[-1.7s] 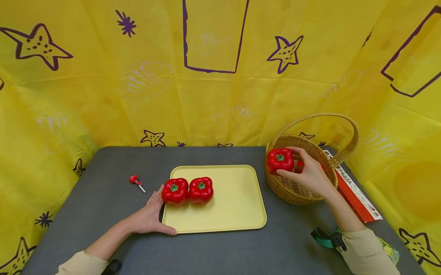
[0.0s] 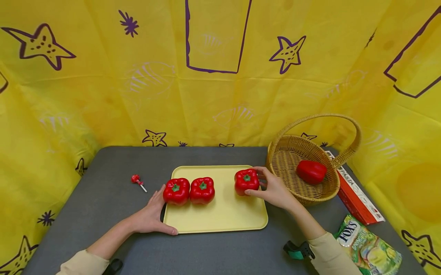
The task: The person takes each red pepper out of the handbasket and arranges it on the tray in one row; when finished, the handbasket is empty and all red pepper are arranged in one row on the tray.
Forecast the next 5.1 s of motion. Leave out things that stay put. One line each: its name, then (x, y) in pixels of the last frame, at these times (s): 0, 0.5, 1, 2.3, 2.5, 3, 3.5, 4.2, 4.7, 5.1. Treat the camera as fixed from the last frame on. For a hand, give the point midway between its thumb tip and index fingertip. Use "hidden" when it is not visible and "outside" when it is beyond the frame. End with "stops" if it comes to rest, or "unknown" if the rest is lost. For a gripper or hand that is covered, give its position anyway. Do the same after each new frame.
red bell pepper: (247, 182) (239, 186) (234, 187) (227, 189) stops
right hand: (247, 181) (239, 186) (234, 188) (227, 189) (226, 189) (231, 186) (240, 183) (261, 173) (280, 166) (290, 162)

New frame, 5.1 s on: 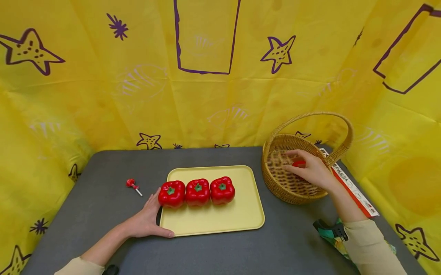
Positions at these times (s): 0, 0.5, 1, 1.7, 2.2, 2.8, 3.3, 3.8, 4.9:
red bell pepper: (302, 166) (302, 166) (306, 169) (305, 170) (301, 168) (300, 170) (298, 169) (296, 168) (286, 167)
right hand: (284, 160) (293, 158) (300, 162) (307, 169) (303, 166) (297, 169) (294, 168) (293, 167) (284, 165)

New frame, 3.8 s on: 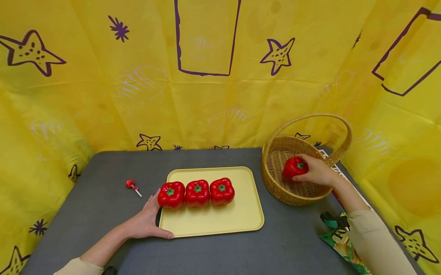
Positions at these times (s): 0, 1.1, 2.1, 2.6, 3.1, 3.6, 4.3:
red bell pepper: (295, 169) (285, 167) (263, 175) (254, 182) (249, 187) (246, 188) (245, 188)
right hand: (293, 168) (283, 167) (258, 175) (249, 183) (244, 187) stops

